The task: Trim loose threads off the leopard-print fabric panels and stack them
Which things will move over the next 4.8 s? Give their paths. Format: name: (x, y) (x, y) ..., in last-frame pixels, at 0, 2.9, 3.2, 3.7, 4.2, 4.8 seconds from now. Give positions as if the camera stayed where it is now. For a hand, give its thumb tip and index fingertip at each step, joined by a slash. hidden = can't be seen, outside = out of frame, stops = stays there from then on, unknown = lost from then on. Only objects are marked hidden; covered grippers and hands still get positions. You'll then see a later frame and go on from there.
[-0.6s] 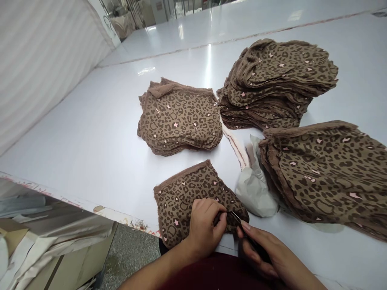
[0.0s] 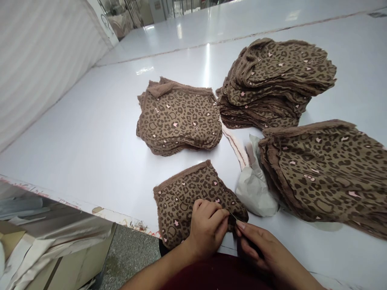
black thread snips: (248, 234) (267, 188) (259, 202) (250, 213) (256, 224) (248, 222)
leopard-print fabric panel: (193, 200) (185, 113) stops
leopard-print fabric panel: (330, 169) (179, 121) (204, 195) (195, 191) (197, 191) (199, 191)
left hand: (224, 216)/(230, 216) (203, 140)/(203, 144) (228, 216)/(228, 216) (224, 208)/(218, 197) (220, 204)/(222, 205) (224, 202)/(224, 197)
right hand: (238, 219)/(236, 237) (258, 195)/(247, 185) (250, 204)/(245, 194) (245, 212)/(238, 201) (246, 221)/(238, 214) (244, 214)/(236, 222)

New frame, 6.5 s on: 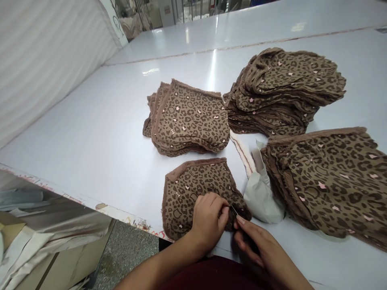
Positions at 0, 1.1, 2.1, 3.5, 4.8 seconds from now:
right hand: (237, 216)/(234, 232) (234, 212)/(231, 228) (233, 214)/(244, 238) (235, 215)/(234, 231) (235, 215)/(234, 232)

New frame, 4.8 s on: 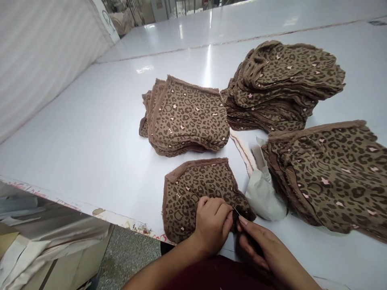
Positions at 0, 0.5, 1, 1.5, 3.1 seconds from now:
black thread snips: (246, 229) (246, 229) (269, 217) (260, 208) (257, 140)
leopard-print fabric panel: (203, 196) (203, 196) (202, 196) (208, 200) (189, 118)
left hand: (229, 211)/(232, 213) (229, 211)/(231, 215) (224, 206)/(225, 209) (205, 199)/(205, 194) (170, 102)/(155, 99)
right hand: (238, 215)/(237, 232) (238, 215)/(250, 244) (249, 213)/(254, 203) (250, 207)/(242, 198) (245, 137)/(244, 130)

